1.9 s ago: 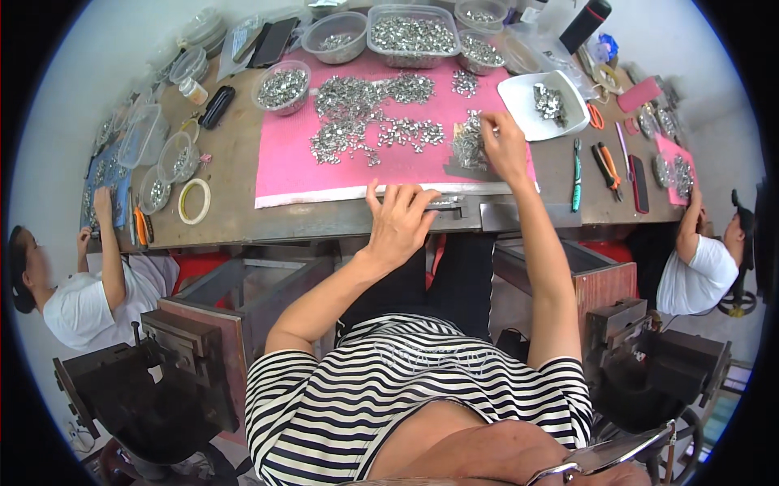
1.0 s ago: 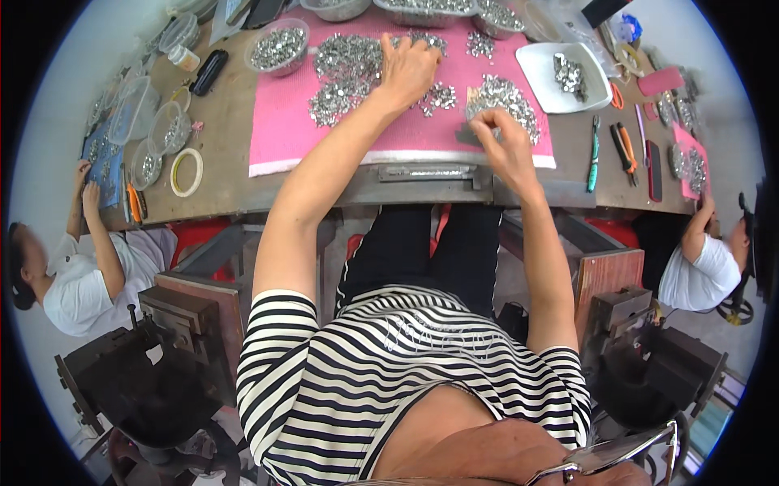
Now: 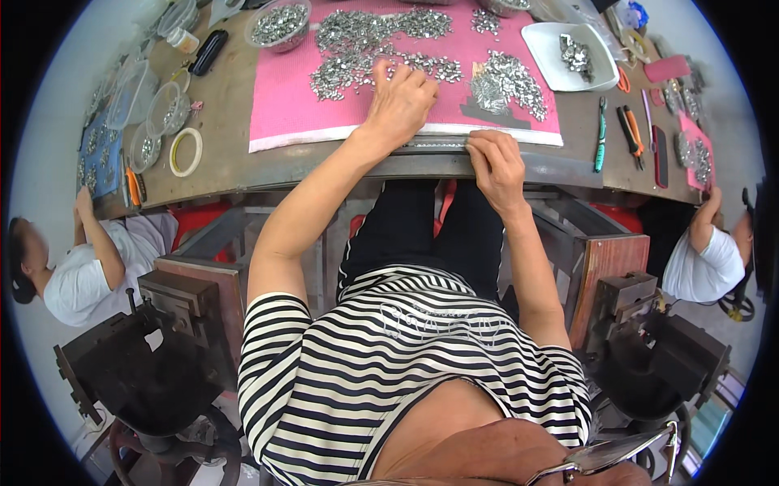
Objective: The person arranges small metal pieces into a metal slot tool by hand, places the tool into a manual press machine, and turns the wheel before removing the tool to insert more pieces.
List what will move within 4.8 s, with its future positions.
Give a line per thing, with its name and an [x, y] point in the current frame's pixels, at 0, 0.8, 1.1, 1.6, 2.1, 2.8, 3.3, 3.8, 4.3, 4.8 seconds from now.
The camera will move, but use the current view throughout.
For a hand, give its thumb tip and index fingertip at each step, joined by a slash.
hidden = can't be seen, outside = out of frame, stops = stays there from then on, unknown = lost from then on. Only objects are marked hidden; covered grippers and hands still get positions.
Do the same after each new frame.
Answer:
left hand: [432, 97]/[431, 94] [459, 140]/[459, 136] [458, 140]/[458, 136] [443, 154]/[459, 142] [403, 37]/[401, 35] [428, 110]/[423, 106] [426, 113]/[423, 110] [426, 109]/[423, 107] [447, 137]/[446, 133] [451, 148]/[451, 141]
right hand: [471, 145]/[474, 140] [490, 139]/[487, 134] [490, 137]/[488, 132] [478, 91]/[478, 88] [447, 35]/[452, 33] [452, 104]/[455, 101] [465, 135]/[466, 132] [465, 146]/[466, 142] [470, 143]/[469, 128] [477, 138]/[473, 127]

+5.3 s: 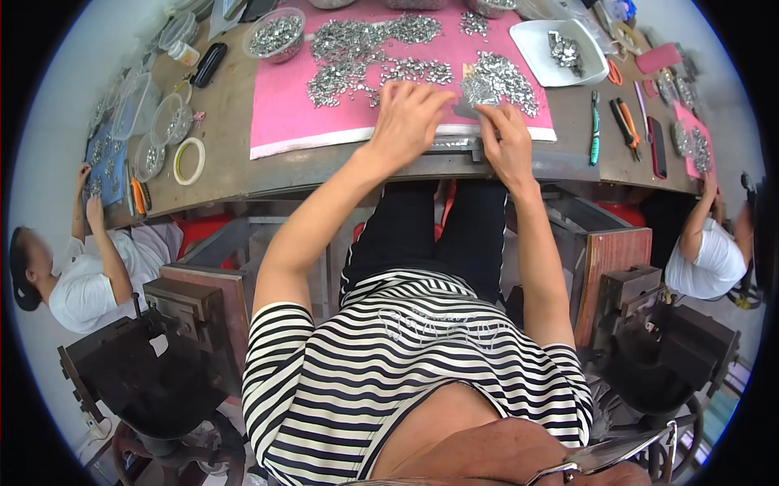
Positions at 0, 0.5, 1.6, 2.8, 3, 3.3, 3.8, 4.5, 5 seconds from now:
left hand: [446, 117]/[452, 99] [461, 82]/[462, 80] [452, 96]/[452, 90] [442, 132]/[441, 130] [444, 134]/[441, 132] [450, 138]/[447, 135] [451, 141]/[450, 137] [445, 149]/[445, 136] [437, 154]/[440, 134]
right hand: [482, 120]/[476, 111] [487, 122]/[483, 114] [470, 111]/[475, 108] [464, 140]/[467, 139] [463, 142]/[465, 138] [469, 140]/[467, 136] [474, 137]/[470, 134] [450, 85]/[461, 85] [456, 128]/[460, 126]

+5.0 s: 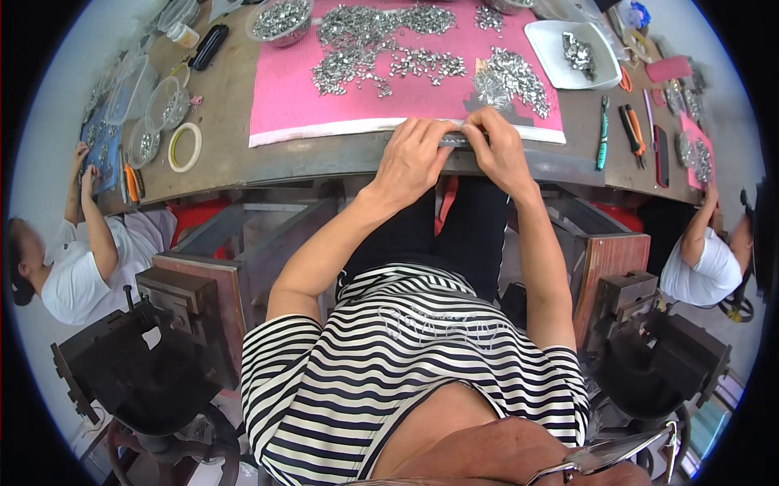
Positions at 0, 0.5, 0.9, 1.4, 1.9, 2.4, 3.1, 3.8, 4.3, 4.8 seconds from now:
left hand: [447, 149]/[451, 128] [446, 148]/[452, 123] [445, 148]/[453, 126] [380, 95]/[374, 92] [381, 95]/[376, 97] [383, 96]/[380, 93] [384, 105]/[381, 100] [422, 136]/[419, 133] [422, 140]/[420, 134] [385, 113]/[384, 106]
right hand: [467, 123]/[472, 122] [466, 134]/[472, 132] [461, 141]/[466, 137] [410, 92]/[411, 87] [424, 99]/[429, 95] [438, 122]/[443, 118] [436, 139]/[437, 135] [466, 121]/[460, 115] [429, 106]/[425, 100] [421, 88]/[413, 82]

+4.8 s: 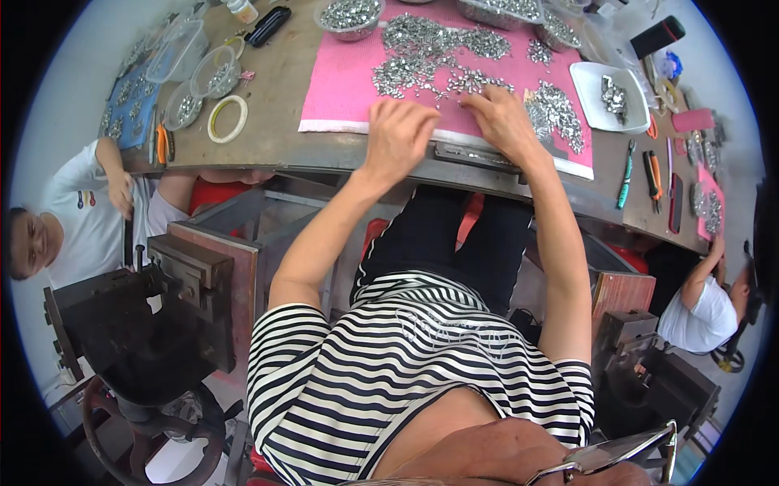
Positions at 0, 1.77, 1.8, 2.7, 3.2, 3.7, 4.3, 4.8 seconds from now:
left hand: [435, 125]/[435, 118] [472, 153]/[471, 149] [473, 154]/[471, 150] [442, 100]/[444, 97] [440, 96]/[437, 91] [439, 98]/[432, 92] [440, 93]/[438, 87] [484, 153]/[484, 150]
right hand: [470, 107]/[463, 100] [490, 130]/[495, 127] [490, 130]/[496, 126] [487, 156]/[492, 155] [472, 112]/[471, 106] [486, 134]/[491, 130] [493, 161]/[496, 157] [524, 151]/[522, 144]

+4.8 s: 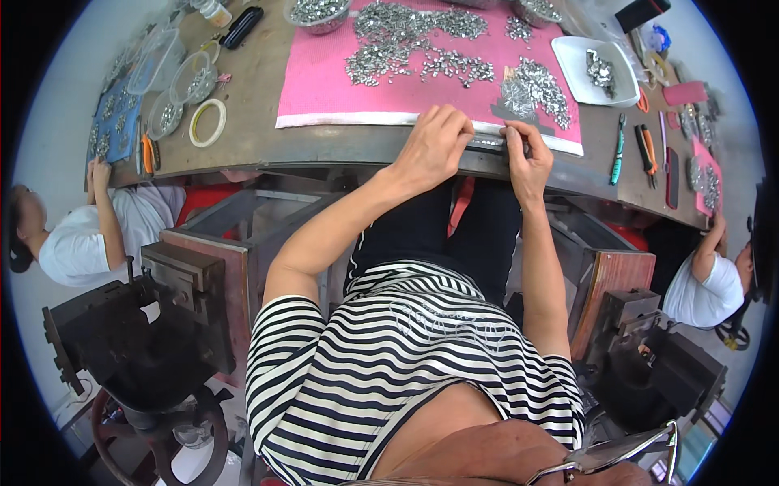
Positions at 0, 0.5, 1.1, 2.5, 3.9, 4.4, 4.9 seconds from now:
metal slot tool: [482, 142] [482, 142] [482, 142] [459, 138] [633, 324] [630, 324] [632, 330]
left hand: [465, 134]/[465, 131] [470, 141]/[470, 135] [465, 148]/[462, 139] [451, 151]/[443, 121] [640, 313]/[646, 310] [598, 337]/[634, 310] [600, 340]/[635, 318]
right hand: [508, 129]/[505, 123] [506, 128]/[503, 121] [420, 76]/[433, 74] [494, 151]/[497, 132] [608, 328]/[614, 340] [580, 462]/[575, 463] outside

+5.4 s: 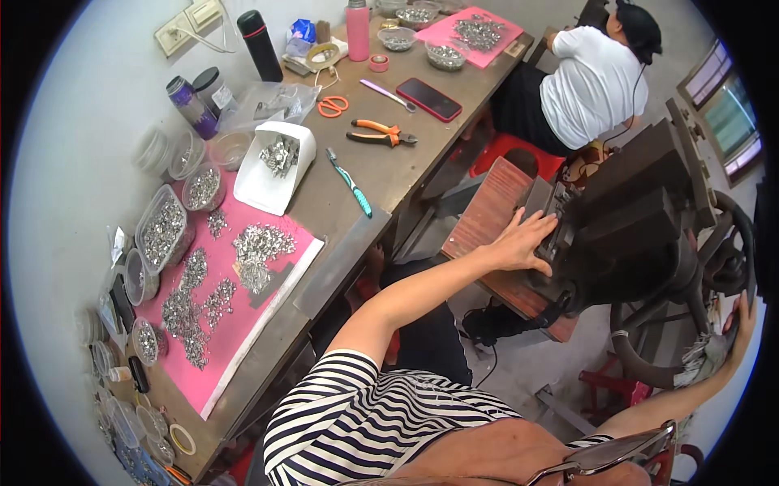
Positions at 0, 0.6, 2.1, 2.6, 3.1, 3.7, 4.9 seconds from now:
left hand: [546, 276]/[554, 218] [543, 271]/[550, 214] [550, 284]/[556, 226] [554, 292]/[558, 231] [548, 287]/[556, 231] [544, 271]/[550, 216] [547, 202]/[564, 180]
right hand: [746, 293]/[740, 301] [716, 340]/[713, 343] unknown

